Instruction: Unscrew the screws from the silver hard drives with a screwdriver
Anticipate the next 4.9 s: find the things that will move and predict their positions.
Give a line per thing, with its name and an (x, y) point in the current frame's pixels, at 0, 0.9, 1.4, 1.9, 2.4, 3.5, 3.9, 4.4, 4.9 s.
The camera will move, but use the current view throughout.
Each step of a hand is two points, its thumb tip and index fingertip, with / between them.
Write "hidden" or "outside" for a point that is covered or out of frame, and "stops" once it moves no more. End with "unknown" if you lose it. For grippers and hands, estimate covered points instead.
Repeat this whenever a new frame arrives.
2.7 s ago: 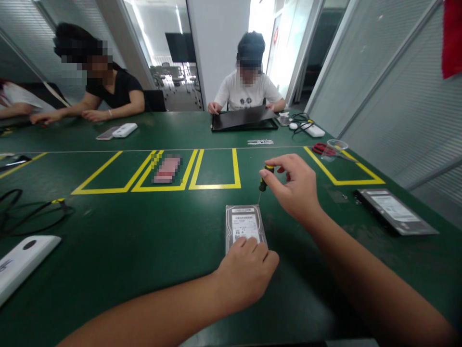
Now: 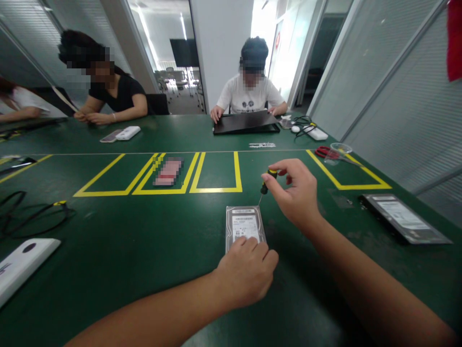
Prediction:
left hand: (273, 269)/(268, 264) (272, 269)/(267, 264) (272, 269)/(268, 265) (272, 269)/(267, 265) (272, 269)/(267, 265) (272, 270)/(267, 266) (272, 270)/(268, 266) (272, 271)/(268, 266) (282, 300)/(275, 292)

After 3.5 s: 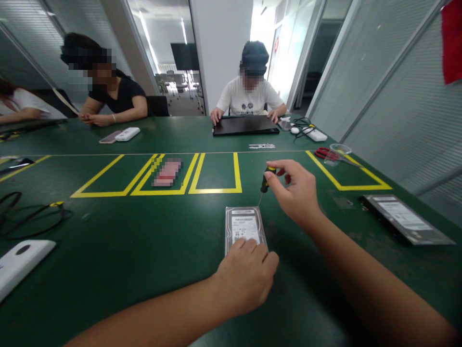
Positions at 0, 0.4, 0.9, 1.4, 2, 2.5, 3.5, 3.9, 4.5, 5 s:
black and yellow screwdriver: (265, 184) (266, 185) (265, 184) (265, 184) (267, 180) (271, 177) (273, 175) (275, 173) (276, 171) (274, 179)
left hand: (273, 272)/(268, 268) (273, 272)/(269, 268) (273, 273)/(269, 268) (284, 303)/(276, 295) (289, 312)/(281, 312) outside outside outside outside outside
right hand: (269, 174)/(266, 166) (269, 174)/(269, 167) (265, 177)/(268, 166) (267, 178)/(265, 167) (264, 177)/(263, 172) (269, 173)/(268, 167) (269, 174)/(268, 168) (271, 172)/(271, 165) (271, 172)/(271, 165) (273, 183)/(268, 178)

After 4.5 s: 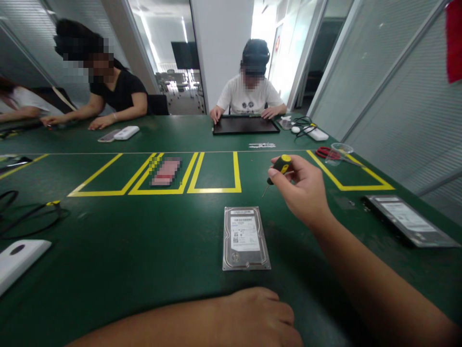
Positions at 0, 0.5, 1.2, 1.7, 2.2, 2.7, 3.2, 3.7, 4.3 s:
black and yellow screwdriver: (276, 171) (274, 178) (269, 204) (266, 202) stops
left hand: outside outside (290, 340)/(280, 337) (289, 340)/(278, 334) stops
right hand: (270, 171)/(271, 164) (273, 182)/(267, 178) (280, 215)/(267, 208) unknown

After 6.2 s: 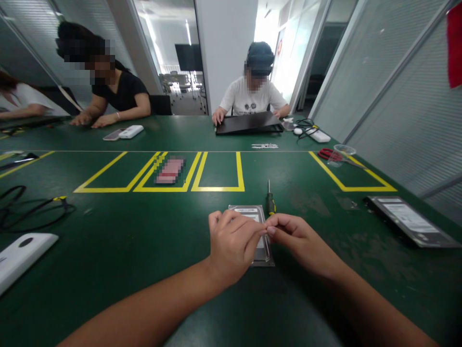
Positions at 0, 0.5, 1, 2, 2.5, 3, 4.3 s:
black and yellow screwdriver: (270, 200) (270, 198) (274, 201) (280, 199) (273, 200) (272, 201) (269, 203)
tiny metal screw: (266, 228) hidden hidden (230, 224) (231, 229) stops
left hand: (262, 228)/(264, 230) (256, 229)/(257, 232) (263, 233)/(264, 236) (229, 220)/(227, 224) (230, 229)/(230, 231) (229, 229)/(233, 229) (230, 231)/(232, 233)
right hand: (265, 228)/(265, 234) (274, 210)/(266, 201) (271, 209)/(274, 203) (276, 210)/(275, 201) (275, 214)/(270, 207) (274, 215)/(270, 208) (271, 218)/(265, 211)

